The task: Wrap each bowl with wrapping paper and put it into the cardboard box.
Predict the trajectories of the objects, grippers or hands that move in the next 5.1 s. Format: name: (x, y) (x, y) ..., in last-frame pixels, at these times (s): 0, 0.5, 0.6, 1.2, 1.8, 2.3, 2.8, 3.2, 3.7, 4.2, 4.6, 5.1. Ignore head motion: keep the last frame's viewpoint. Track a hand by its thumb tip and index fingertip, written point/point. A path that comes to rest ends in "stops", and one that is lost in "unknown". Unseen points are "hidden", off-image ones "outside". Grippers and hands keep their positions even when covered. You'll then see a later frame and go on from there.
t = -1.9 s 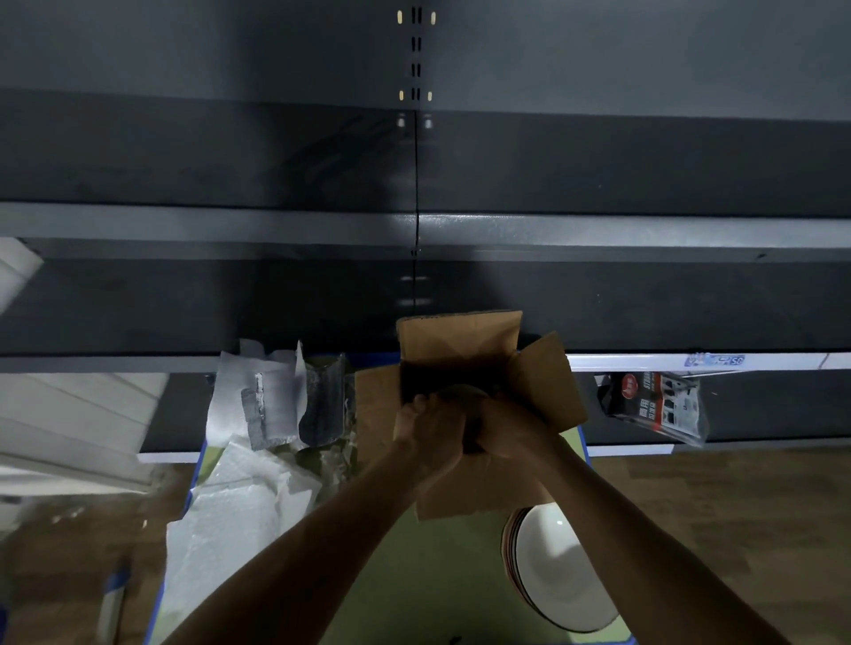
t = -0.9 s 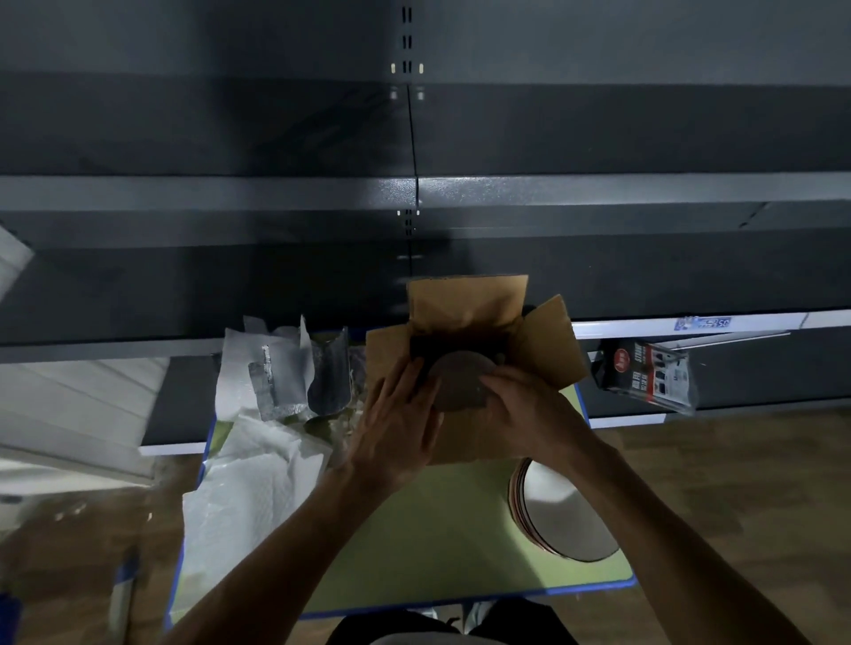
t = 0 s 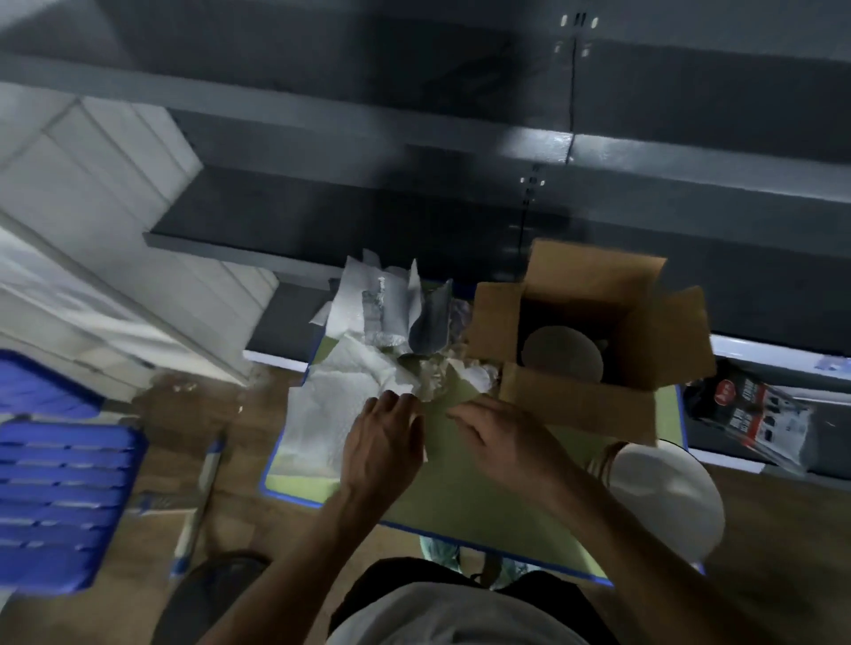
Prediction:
white bowl with dark rim: (668, 499) (668, 499) (668, 499) (668, 499) (668, 499) (668, 499) (668, 499) (668, 499) (668, 499) (668, 499) (691, 513) (711, 486)
white wrapping sheet: (326, 423) (326, 423) (326, 423) (349, 412) (354, 423) (364, 444) (371, 417) (441, 371) (579, 386) (607, 397) (612, 397) (621, 408)
left hand: (417, 421)/(415, 417) (325, 430)/(303, 401) (325, 435)/(302, 404) (305, 409)/(307, 399) (300, 412)/(315, 391) (331, 414)/(327, 395) (344, 385)/(341, 384) (399, 345)/(402, 332) (517, 352)/(550, 342) (555, 376)/(573, 352) (552, 375)/(571, 350) (566, 405)/(604, 372)
right hand: (461, 421)/(446, 404) (383, 405)/(371, 385) (384, 405)/(376, 388) (394, 391)/(386, 369) (380, 402)/(388, 365) (395, 391)/(382, 380) (404, 364)/(392, 347) (504, 341)/(505, 295) (678, 438)/(665, 431) (700, 483)/(698, 461) (720, 483)/(719, 460) (722, 431)/(717, 410)

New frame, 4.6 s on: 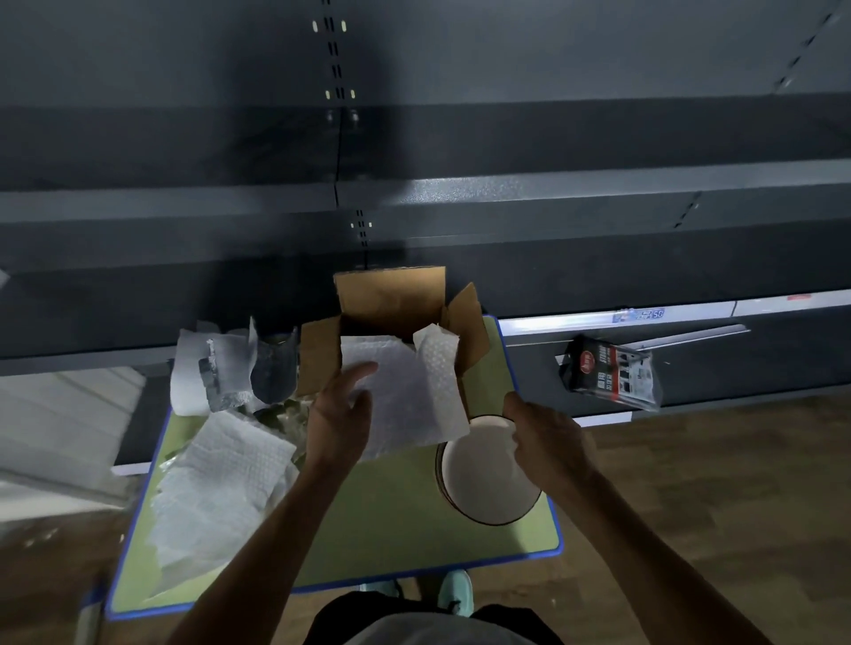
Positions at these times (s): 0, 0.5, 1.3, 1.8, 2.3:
white bowl with dark rim: (491, 469) (477, 439) (366, 382) (363, 360) (381, 325)
white wrapping sheet: (404, 392) (403, 397) (374, 402) (360, 388) (385, 375)
left hand: (364, 389)/(374, 362) (376, 411)/(397, 373) (329, 371)/(341, 344) (331, 342)/(330, 321) (348, 306)/(360, 308)
right hand: (519, 437)/(512, 417) (491, 393)/(483, 377) (392, 351)/(425, 314) (396, 351)/(382, 336) (417, 311)/(414, 313)

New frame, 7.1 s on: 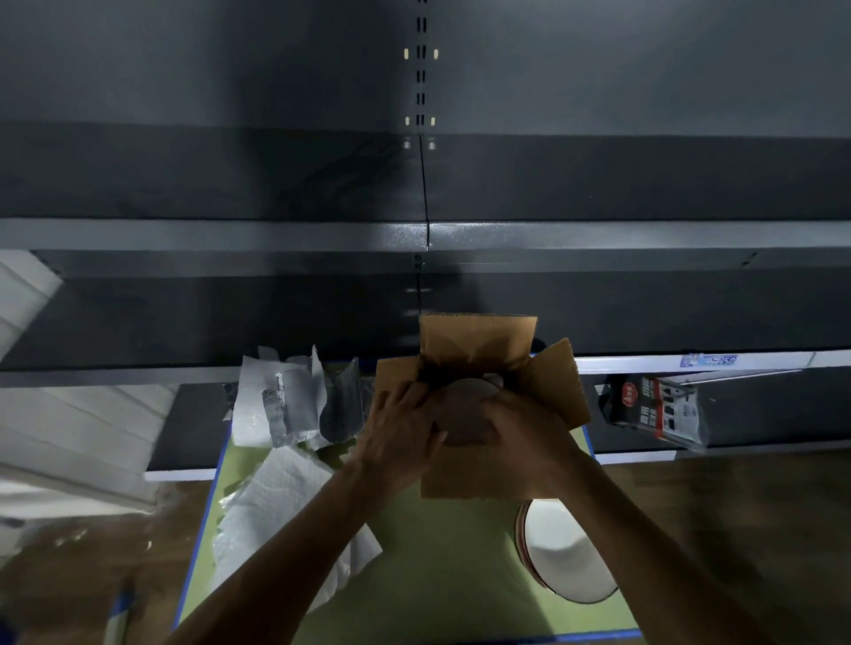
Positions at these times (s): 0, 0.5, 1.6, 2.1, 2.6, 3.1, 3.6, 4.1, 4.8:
white bowl with dark rim: (570, 549) (570, 549) (570, 549) (570, 549) (570, 549) (570, 549) (621, 550) (573, 526) (496, 462)
white wrapping sheet: (275, 508) (275, 508) (248, 521) (319, 474) (500, 488) (521, 507) (522, 497) (517, 525) (459, 533)
left hand: (448, 426)/(448, 390) (308, 481)/(302, 461) (277, 481)/(228, 448) (315, 422)/(310, 428) (460, 424)/(460, 400) (471, 440)/(463, 421) (454, 428)/(448, 431) (494, 457)/(497, 447) (443, 427)/(451, 407)

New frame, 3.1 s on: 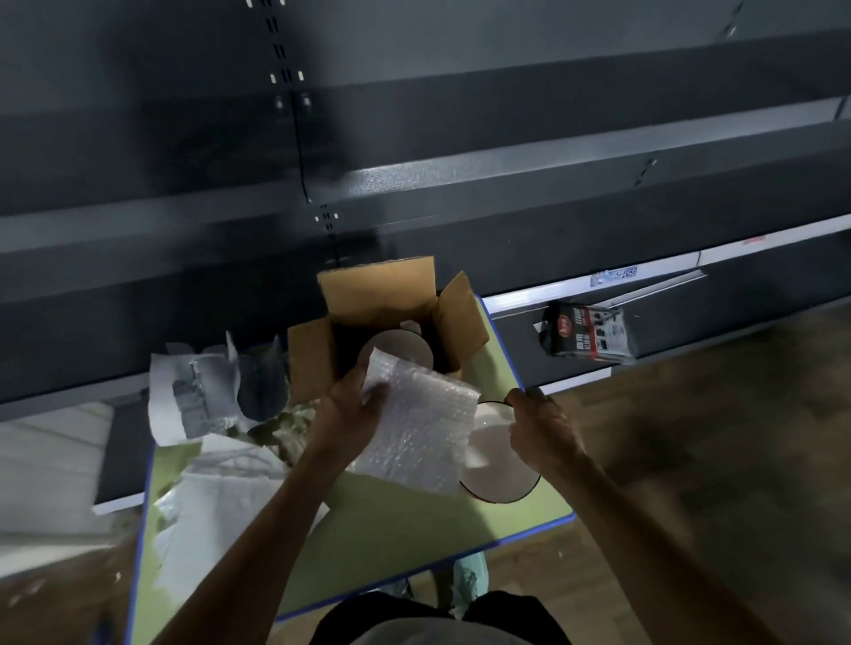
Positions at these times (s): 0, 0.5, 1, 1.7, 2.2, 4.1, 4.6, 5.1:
white bowl with dark rim: (499, 453) (527, 446) (475, 432) (394, 390) (381, 366) (390, 346) stops
white wrapping sheet: (416, 423) (411, 413) (401, 435) (332, 449) (354, 421) hidden hidden hidden
left hand: (384, 382)/(376, 368) (364, 375)/(359, 378) (401, 390)/(407, 382) (338, 370)/(351, 353) (332, 334)/(348, 333) (380, 357)/(336, 326) unknown
right hand: (515, 426)/(510, 404) (549, 406)/(535, 392) (485, 383)/(477, 367) (408, 355)/(418, 340) (414, 348)/(400, 337) (417, 349)/(426, 330) unknown

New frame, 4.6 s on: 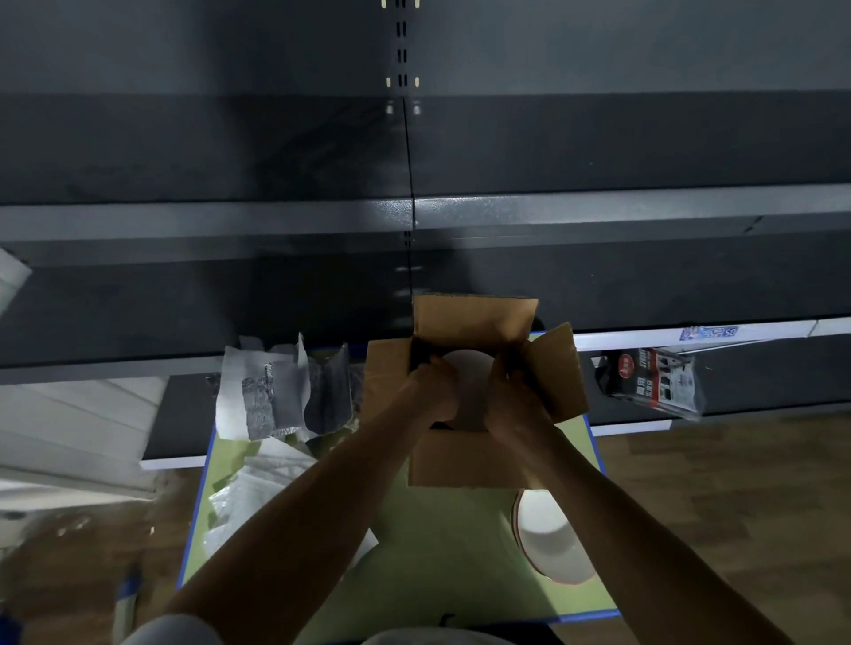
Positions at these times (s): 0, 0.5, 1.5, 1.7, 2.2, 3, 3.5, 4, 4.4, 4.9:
white wrapping sheet: (249, 503) (249, 503) (249, 503) (249, 503) (249, 503) (249, 503) (249, 503) (270, 517) (312, 502) (481, 498)

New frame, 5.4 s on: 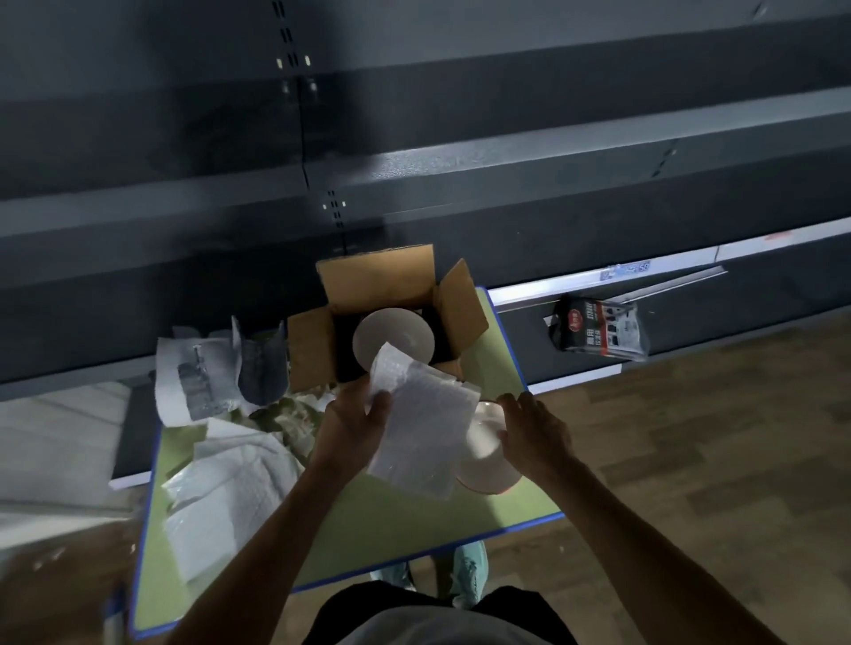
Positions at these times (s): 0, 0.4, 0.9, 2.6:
white bowl with red rim: (488, 451) (500, 449) (454, 404) (378, 313)
white wrapping sheet: (422, 422) (414, 417) (381, 406) (372, 354)
left hand: (385, 392)/(384, 389) (376, 390)/(370, 390) (385, 392)/(396, 388) (349, 300)/(356, 310)
right hand: (504, 430)/(502, 405) (526, 424)/(511, 400) (477, 366)/(469, 353) (411, 311)/(419, 287)

